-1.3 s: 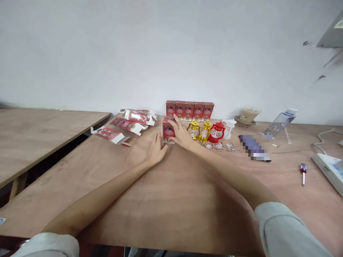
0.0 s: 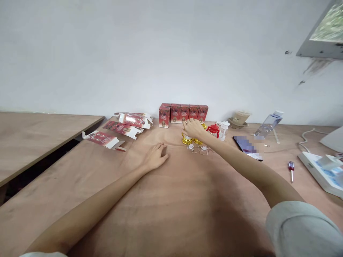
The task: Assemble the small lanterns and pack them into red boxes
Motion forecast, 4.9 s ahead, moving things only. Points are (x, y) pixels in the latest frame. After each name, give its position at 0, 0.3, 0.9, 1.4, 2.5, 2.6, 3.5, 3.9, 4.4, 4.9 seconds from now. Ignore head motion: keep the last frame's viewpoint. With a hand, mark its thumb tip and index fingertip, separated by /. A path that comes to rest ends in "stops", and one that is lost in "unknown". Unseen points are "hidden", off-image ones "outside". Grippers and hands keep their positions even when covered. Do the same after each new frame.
small gold lantern: (188, 136) (171, 139) (171, 157) (174, 155) (177, 158) (177, 158) (176, 159) (177, 161) (176, 160) (174, 157)
left hand: (166, 155)/(166, 147) (175, 160)/(171, 145) (173, 162)/(172, 148) (174, 163)/(173, 147) (169, 164)/(176, 147) (170, 164)/(176, 147) (167, 164)/(178, 150) (166, 167)/(178, 156) (166, 166)/(177, 154) (165, 164)/(175, 152)
right hand: (182, 129)/(186, 126) (177, 127)/(177, 134) (194, 152)/(188, 145) (194, 150)/(193, 147) (195, 154)/(191, 151) (196, 153)/(191, 151) (190, 162)/(188, 165) (189, 170)/(183, 172) (195, 155)/(192, 155) (198, 156)/(188, 153)

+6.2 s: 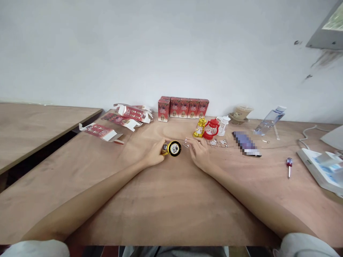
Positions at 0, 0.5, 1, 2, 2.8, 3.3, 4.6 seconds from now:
right hand: (191, 145)/(185, 141) (188, 143)/(185, 143) (188, 142)/(185, 141) (180, 156)/(177, 156) (176, 156)/(177, 149) (174, 157)/(176, 150) (187, 143)/(188, 144)

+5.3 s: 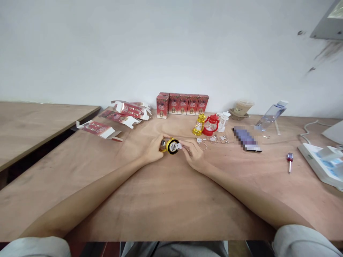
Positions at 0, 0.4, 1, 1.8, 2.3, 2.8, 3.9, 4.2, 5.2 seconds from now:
small white battery cover: (178, 146) (176, 146) (177, 146) (174, 152) stops
right hand: (184, 147)/(178, 143) (185, 149)/(176, 143) (182, 151)/(174, 148) (181, 152)/(175, 152) (178, 150)/(174, 150) (178, 149)/(175, 150) (177, 150)/(175, 152) (176, 150)/(177, 151) (174, 153)/(173, 144)

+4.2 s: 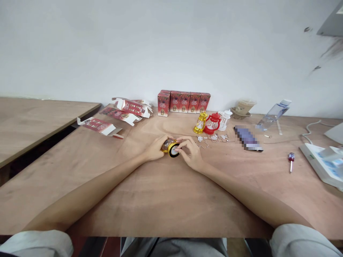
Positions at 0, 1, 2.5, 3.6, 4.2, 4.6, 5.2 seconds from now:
small white battery cover: (175, 150) (174, 150) (170, 141) (173, 147) (173, 148) (174, 149) (172, 145)
left hand: (163, 151)/(174, 142) (164, 150)/(173, 141) (164, 146)/(170, 137) (163, 150)/(173, 140) (163, 151)/(173, 141) (164, 151)/(173, 141) (172, 148)/(170, 136)
right hand: (177, 148)/(178, 149) (175, 150)/(174, 142) (187, 142)/(187, 142) (178, 151)/(175, 153) (177, 151)/(175, 153) (174, 150)/(178, 151) (178, 150)/(174, 148)

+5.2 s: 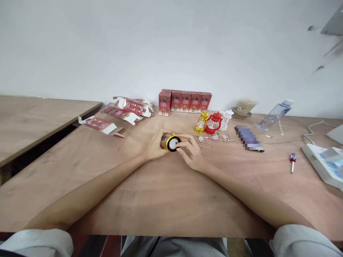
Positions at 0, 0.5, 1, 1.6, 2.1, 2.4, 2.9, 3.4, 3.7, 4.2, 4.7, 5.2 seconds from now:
small gold lantern: (170, 142) (164, 132) (162, 130) (167, 134) (169, 138) (169, 138) (168, 136) (168, 135) (169, 136) (172, 138) stops
thin wire lantern handle: (206, 146) (206, 146) (206, 146) (181, 149) (183, 145) (184, 145) (181, 145) (182, 148) (182, 148) (183, 148) (185, 147) (186, 145)
left hand: (173, 148)/(171, 135) (166, 132)/(163, 127) (160, 129)/(155, 125) (166, 132)/(163, 126) (168, 134)/(167, 128) (168, 134)/(168, 129) (164, 130)/(168, 131) (165, 130)/(168, 129) (166, 131)/(168, 130) (171, 135)/(170, 131) (172, 137)/(173, 134) (168, 133)/(172, 135)
right hand: (179, 149)/(176, 148) (193, 151)/(187, 150) (180, 152)/(175, 153) (184, 142)/(184, 143) (185, 141)/(184, 143) (185, 141)/(184, 143) (184, 142)/(184, 143) (185, 141)/(185, 142) (186, 140)/(186, 142) (187, 141)/(188, 142) stops

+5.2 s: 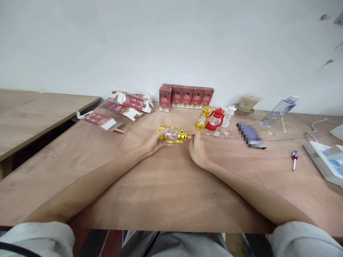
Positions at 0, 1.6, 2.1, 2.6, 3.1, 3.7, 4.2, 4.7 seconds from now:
small gold lantern: (173, 135) (183, 134) (188, 130) (192, 126) stops
unfolded red carton with white flaps: (98, 119) (98, 119) (102, 120) (116, 84) (171, 132) stops
left hand: (169, 129)/(173, 131) (176, 142)/(176, 134) (107, 110)/(81, 108) (132, 101)/(97, 68) (165, 143)/(168, 134) (169, 142)/(169, 130) (169, 144)/(165, 145) (166, 141)/(166, 143)
right hand: (190, 138)/(190, 137) (184, 136)/(188, 128) (188, 132)/(193, 125) (180, 153)/(184, 141) (182, 147)/(179, 136) (180, 149)/(179, 139) (186, 141)/(182, 137) (181, 146)/(179, 144)

